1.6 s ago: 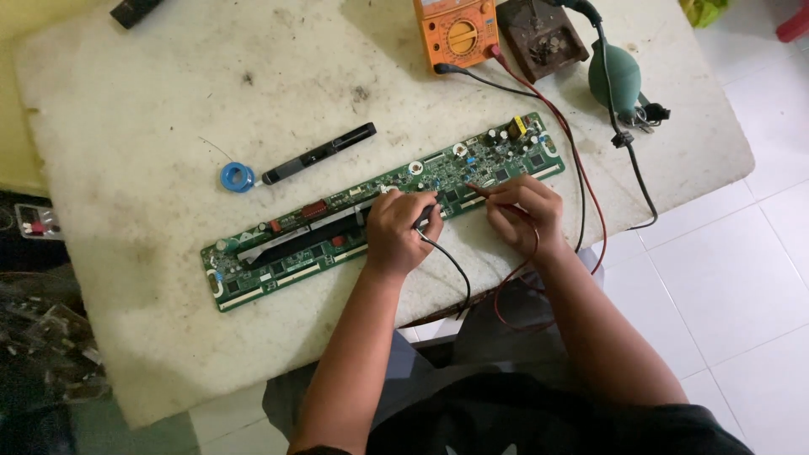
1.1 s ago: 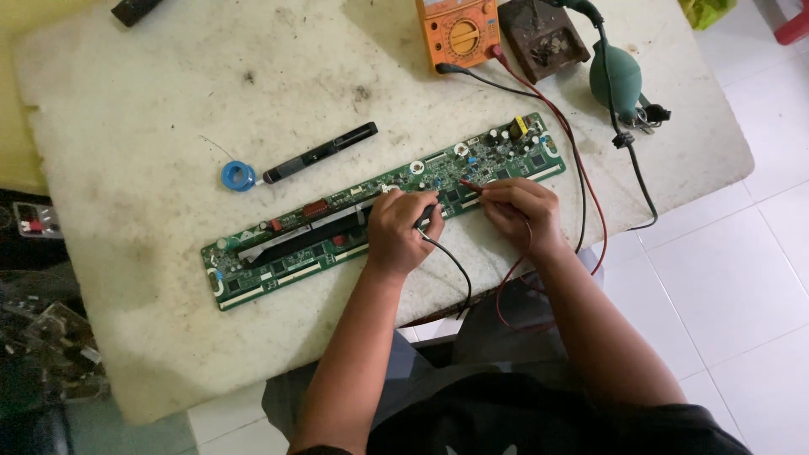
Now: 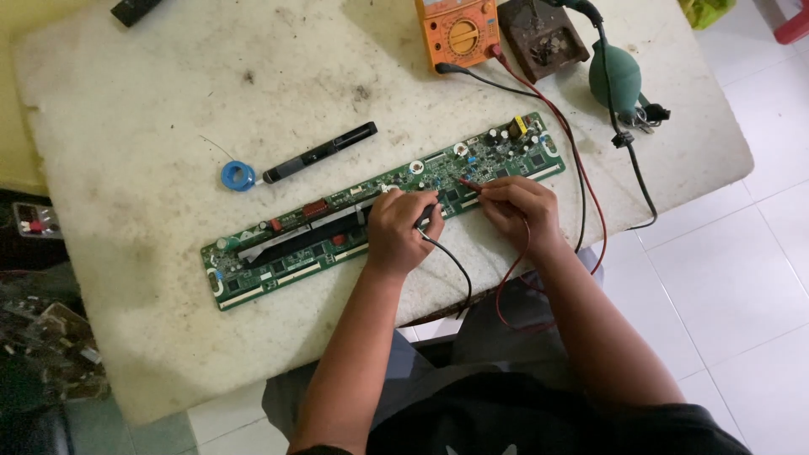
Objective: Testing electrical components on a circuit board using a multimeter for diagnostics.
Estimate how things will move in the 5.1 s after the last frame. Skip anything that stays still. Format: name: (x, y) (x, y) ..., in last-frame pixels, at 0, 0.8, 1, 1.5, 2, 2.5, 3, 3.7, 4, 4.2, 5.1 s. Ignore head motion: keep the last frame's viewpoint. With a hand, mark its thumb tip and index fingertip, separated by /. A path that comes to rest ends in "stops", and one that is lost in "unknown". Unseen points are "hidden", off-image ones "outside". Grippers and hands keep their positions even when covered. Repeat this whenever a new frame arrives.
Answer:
left hand: (438, 202)/(438, 200) (439, 203)/(437, 201) (437, 202)/(437, 200) (423, 188)/(422, 180) (428, 189)/(426, 179) (427, 187)/(426, 178) (427, 188)/(425, 179) (429, 188)/(427, 180) (431, 189)/(430, 183) (438, 193)/(436, 185) (439, 192)/(438, 183)

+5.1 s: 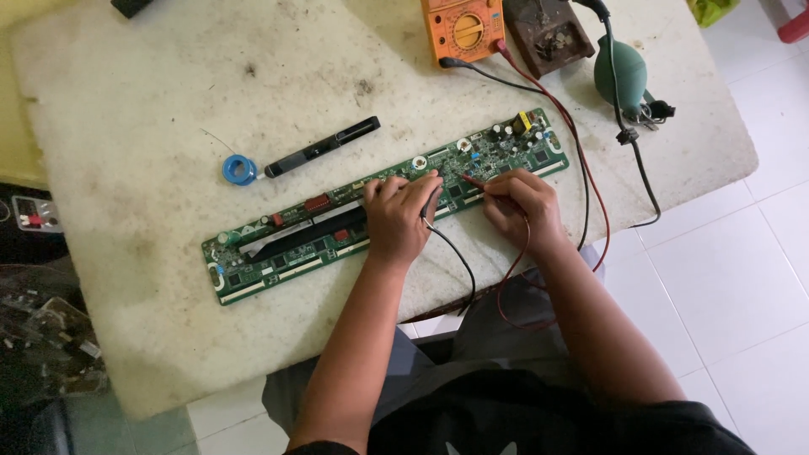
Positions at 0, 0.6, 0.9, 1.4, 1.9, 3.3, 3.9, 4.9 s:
right hand: (484, 195)/(485, 193) (482, 195)/(485, 193) (482, 195)/(485, 194) (486, 193)/(488, 190) (482, 179)/(480, 177) stops

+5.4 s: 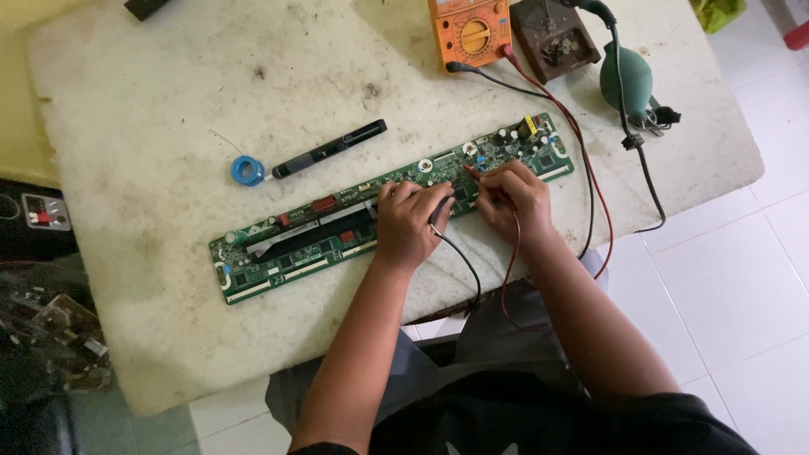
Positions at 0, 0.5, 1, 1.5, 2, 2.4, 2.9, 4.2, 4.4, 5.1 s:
black multimeter probe: (439, 210) (438, 209) (438, 209) (438, 209) (438, 209) (438, 209) (438, 209) (432, 206) (431, 206) (434, 191)
red multimeter probe: (478, 177) (488, 190) stops
left hand: (452, 196)/(452, 186) (451, 197)/(451, 187) (451, 197)/(452, 187) (450, 196)/(451, 186) (450, 196)/(451, 186) (450, 196)/(451, 187) (451, 196)/(452, 186) (445, 192)/(445, 183) (444, 191)/(443, 182) (449, 185)/(437, 179)
right hand: (485, 185)/(484, 184) (495, 198)/(491, 201) stops

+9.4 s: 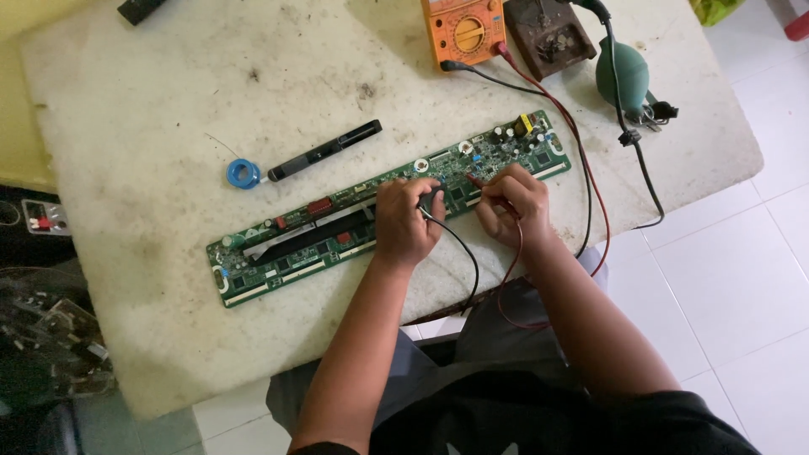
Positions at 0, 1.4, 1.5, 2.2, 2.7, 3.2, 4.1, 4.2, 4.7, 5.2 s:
black multimeter probe: (429, 197) (429, 197) (429, 197) (429, 197) (429, 197) (428, 197) (429, 198) (429, 198) (434, 207) (443, 213)
left hand: (441, 193)/(432, 190) (442, 192)/(433, 191) (442, 192)/(433, 191) (442, 192)/(433, 192) (442, 192)/(433, 190) (441, 192)/(432, 192) (441, 192)/(433, 192) (441, 192)/(433, 192) (448, 195)/(441, 196) (451, 197)/(448, 195)

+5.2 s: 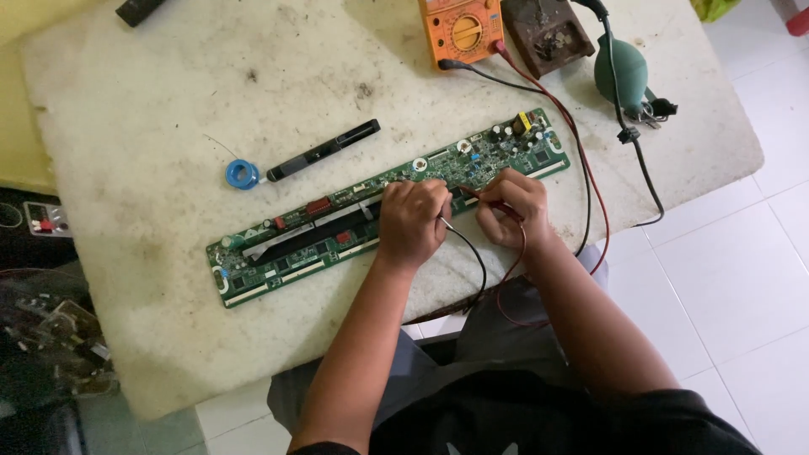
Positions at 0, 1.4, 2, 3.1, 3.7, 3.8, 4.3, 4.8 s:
black multimeter probe: (441, 212) (441, 208) (440, 205) (382, 186) (397, 178) stops
left hand: (449, 196)/(446, 194) (450, 194)/(446, 191) (449, 194)/(443, 191) (401, 183)/(378, 165) (410, 178)/(393, 164) (411, 178)/(395, 164) (415, 177)/(400, 166) (419, 175)/(404, 165)

